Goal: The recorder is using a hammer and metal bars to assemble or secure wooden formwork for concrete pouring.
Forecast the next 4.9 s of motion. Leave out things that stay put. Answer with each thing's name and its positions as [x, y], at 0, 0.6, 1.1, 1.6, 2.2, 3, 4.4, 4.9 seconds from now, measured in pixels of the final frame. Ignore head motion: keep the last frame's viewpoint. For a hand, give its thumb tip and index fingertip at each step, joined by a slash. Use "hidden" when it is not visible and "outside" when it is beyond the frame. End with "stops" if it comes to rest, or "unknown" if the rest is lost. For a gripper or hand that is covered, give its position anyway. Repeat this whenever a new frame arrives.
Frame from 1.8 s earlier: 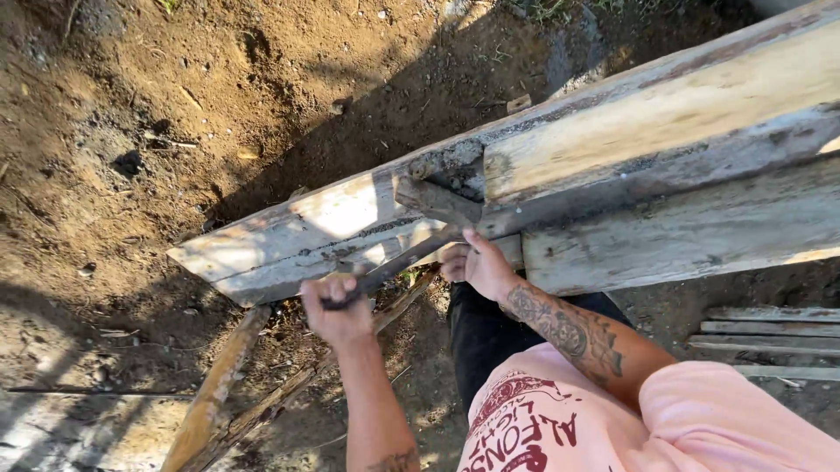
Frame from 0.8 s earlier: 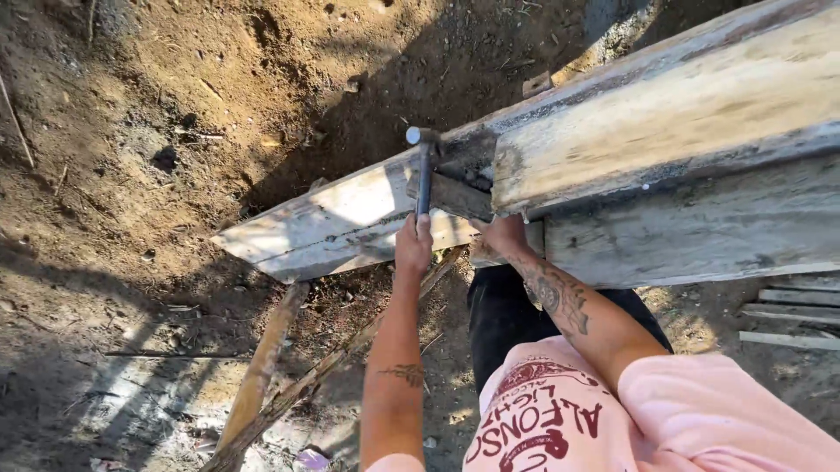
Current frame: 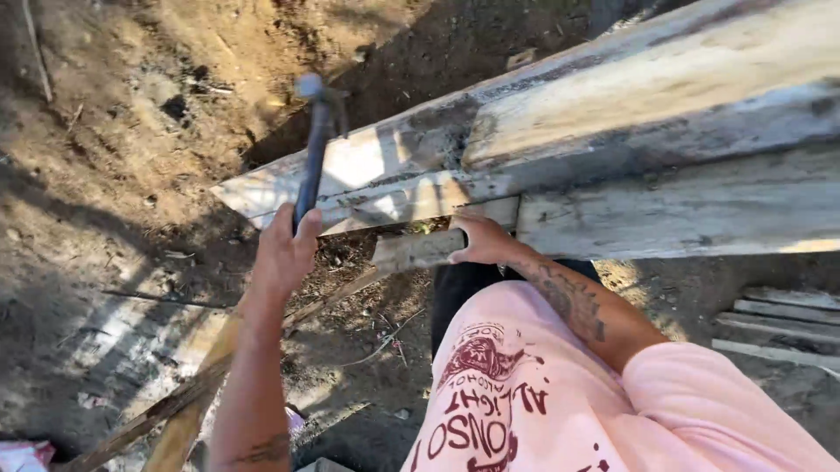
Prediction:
claw hammer: [314, 155] [443, 358] [418, 228] [436, 173] [448, 174] [519, 336] [555, 318] [525, 299]
short wooden block: [420, 249] [582, 252] [674, 270] [666, 270] [661, 268] [629, 269] [555, 258] [549, 264]
left hand: [316, 211]/[304, 221] [482, 375]/[480, 377] [449, 215]/[435, 221] [471, 174]/[452, 182] [474, 193]/[460, 192] [548, 357]/[544, 350] [521, 347]/[523, 335] [488, 316]/[491, 311]
right hand: [453, 254]/[455, 219] [608, 234]/[592, 204] [714, 261]/[700, 232] [711, 262]/[697, 230] [710, 256]/[696, 228] [685, 263]/[656, 234] [538, 256]/[534, 241] [529, 254]/[529, 237]

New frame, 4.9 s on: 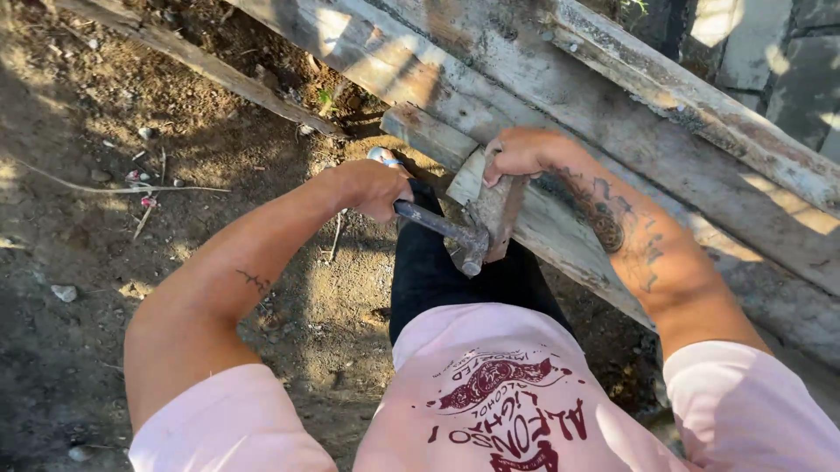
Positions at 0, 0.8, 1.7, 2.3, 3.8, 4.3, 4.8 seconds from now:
claw hammer: [440, 226] [427, 212] [435, 215] [468, 239] [287, 428] [258, 413] [164, 419]
short wooden block: [499, 207] [500, 214] [505, 203] [513, 198] [256, 381] [223, 361] [297, 324]
left hand: [384, 214]/[391, 212] [381, 198]/[374, 200] [363, 204]/[358, 199] [409, 254]/[395, 250] [326, 434]/[325, 444] [311, 434]/[307, 439] [247, 427]/[250, 429]
right hand: [488, 183]/[493, 172] [497, 178]/[504, 169] [502, 219]/[531, 194] [514, 205]/[532, 185] [261, 353]/[252, 369] [222, 344]/[223, 339] [301, 321]/[301, 287]

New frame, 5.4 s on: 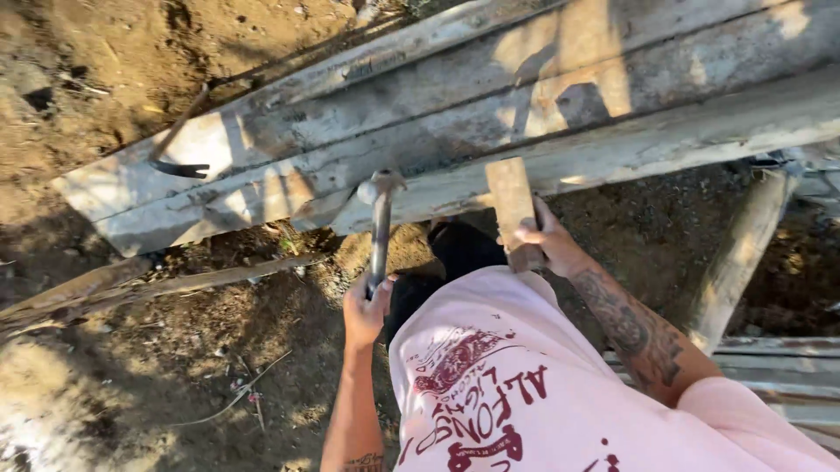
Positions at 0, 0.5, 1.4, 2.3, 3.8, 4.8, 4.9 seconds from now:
claw hammer: [381, 233] [325, 98] [303, 75] [314, 110] [271, 151] [242, 166] [257, 152]
short wooden block: [514, 212] [374, 89] [404, 87] [436, 77] [431, 79] stops
left hand: [386, 280]/[386, 285] [304, 152]/[303, 171] [276, 118]/[281, 142] [333, 131]/[297, 128] [302, 166]/[297, 164] [264, 172]/[257, 171] [282, 167]/[277, 170]
right hand: [518, 233]/[521, 195] [366, 117]/[386, 81] [389, 111]/[422, 89] [430, 102]/[446, 70] [422, 106]/[442, 78] [412, 100]/[432, 75] [413, 103]/[435, 80]

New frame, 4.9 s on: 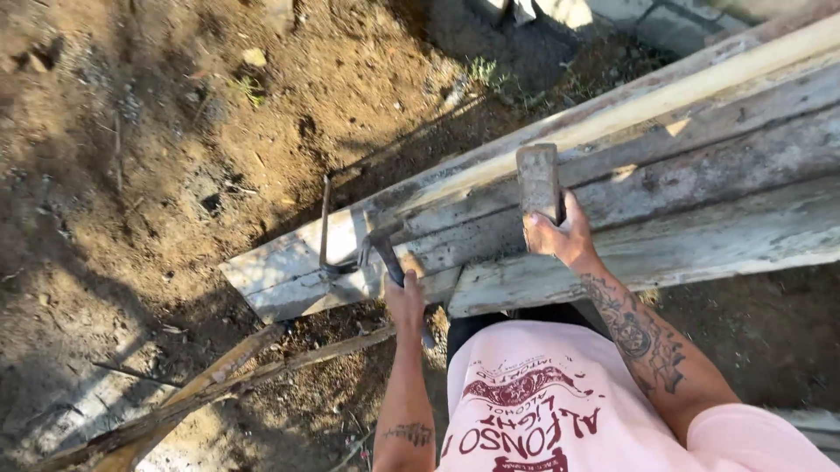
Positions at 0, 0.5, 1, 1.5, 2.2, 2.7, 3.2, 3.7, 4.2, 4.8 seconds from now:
claw hammer: [390, 260] [441, 270] [438, 260] [421, 213] [427, 217] [412, 217] [413, 236] [417, 246] [416, 239] [448, 214]
short wooden block: [539, 194] [540, 197] [510, 193] [514, 200] [496, 190] [489, 182] [489, 179] [494, 181] [498, 192] [404, 244]
left hand: [411, 270]/[405, 271] [451, 285]/[449, 267] [470, 261]/[461, 248] [388, 172]/[400, 193] [379, 202]/[400, 204] [354, 219]/[372, 217] [340, 244]/[347, 251] [341, 259]/[349, 264] [344, 241]/[352, 240] [318, 235]/[344, 230]
right hand: [529, 215]/[545, 191] [532, 215]/[544, 190] [505, 220]/[528, 188] [508, 223]/[531, 195] [494, 222]/[523, 184] [486, 216]/[516, 181] [490, 215]/[519, 184] [495, 221]/[520, 191] [495, 220]/[516, 196] [426, 275]/[428, 230]

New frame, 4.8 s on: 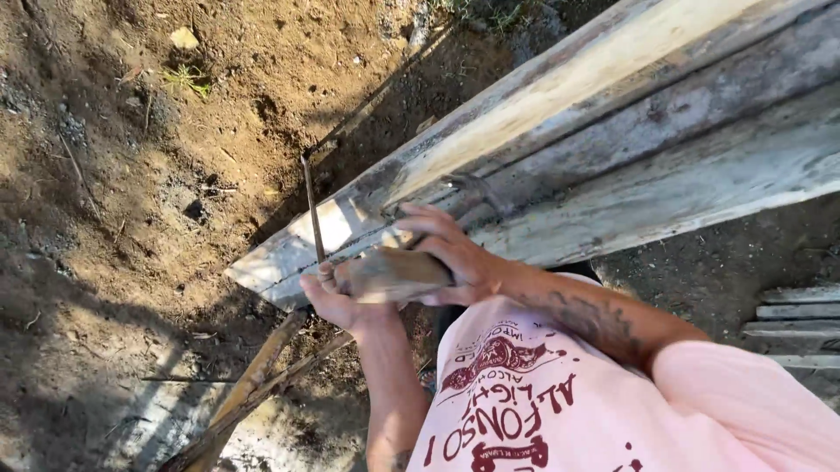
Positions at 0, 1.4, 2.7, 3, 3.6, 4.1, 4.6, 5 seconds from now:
claw hammer: [433, 216] [406, 203] [443, 194] [451, 179] [450, 174] [435, 183] [377, 231] [361, 230]
short wooden block: [391, 275] [662, 60] [699, 90] [691, 86] [678, 44] [656, 16] [494, 162] [505, 158]
left hand: [300, 276]/[325, 264] [399, 318]/[390, 303] [451, 301]/[435, 290] [468, 282]/[452, 277] [463, 277]/[450, 268] [449, 286]/[436, 276] [288, 298]/[314, 299] [282, 324]/[322, 313]
right hand: [422, 301]/[414, 255] [659, 76]/[643, 46] [711, 95]/[729, 41] [701, 114]/[751, 52] [682, 71]/outside [637, 60]/outside [494, 185]/[522, 148] [498, 203]/[531, 156]

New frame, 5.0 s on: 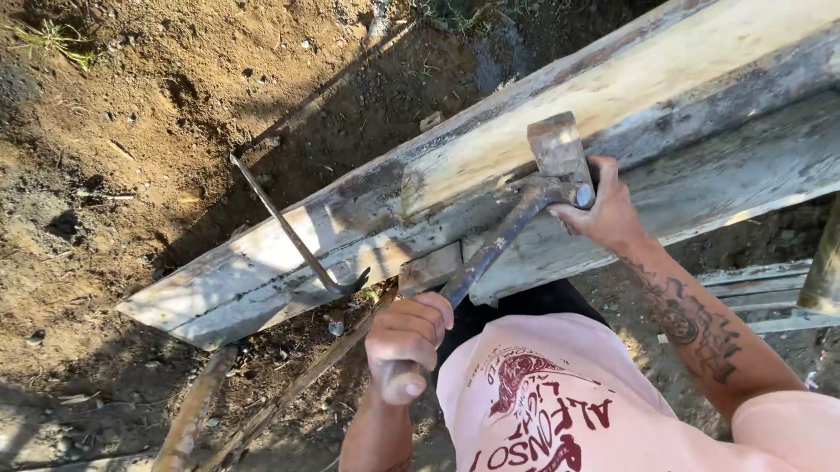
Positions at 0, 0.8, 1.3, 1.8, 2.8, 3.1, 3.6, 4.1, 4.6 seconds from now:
claw hammer: [492, 252] [508, 246] [701, 256] [650, 470] outside outside [453, 292] [371, 291] [430, 312]
short wooden block: [562, 164] [553, 161] [541, 169] [535, 295] [476, 423] [536, 244] [513, 199] [506, 210] [570, 200]
left hand: [413, 398]/[426, 369] [468, 394]/[460, 379] outside outside outside outside [299, 444]/[347, 412] [249, 377]/[295, 358] [482, 437]/[474, 418]
right hand: [554, 213]/[592, 162] [550, 210]/[586, 161] [550, 200]/[559, 172] [575, 310]/[492, 296] [495, 436]/[462, 398] [546, 261]/[514, 244] [520, 216]/[513, 188] [504, 228]/[502, 200] [572, 214]/[560, 189]

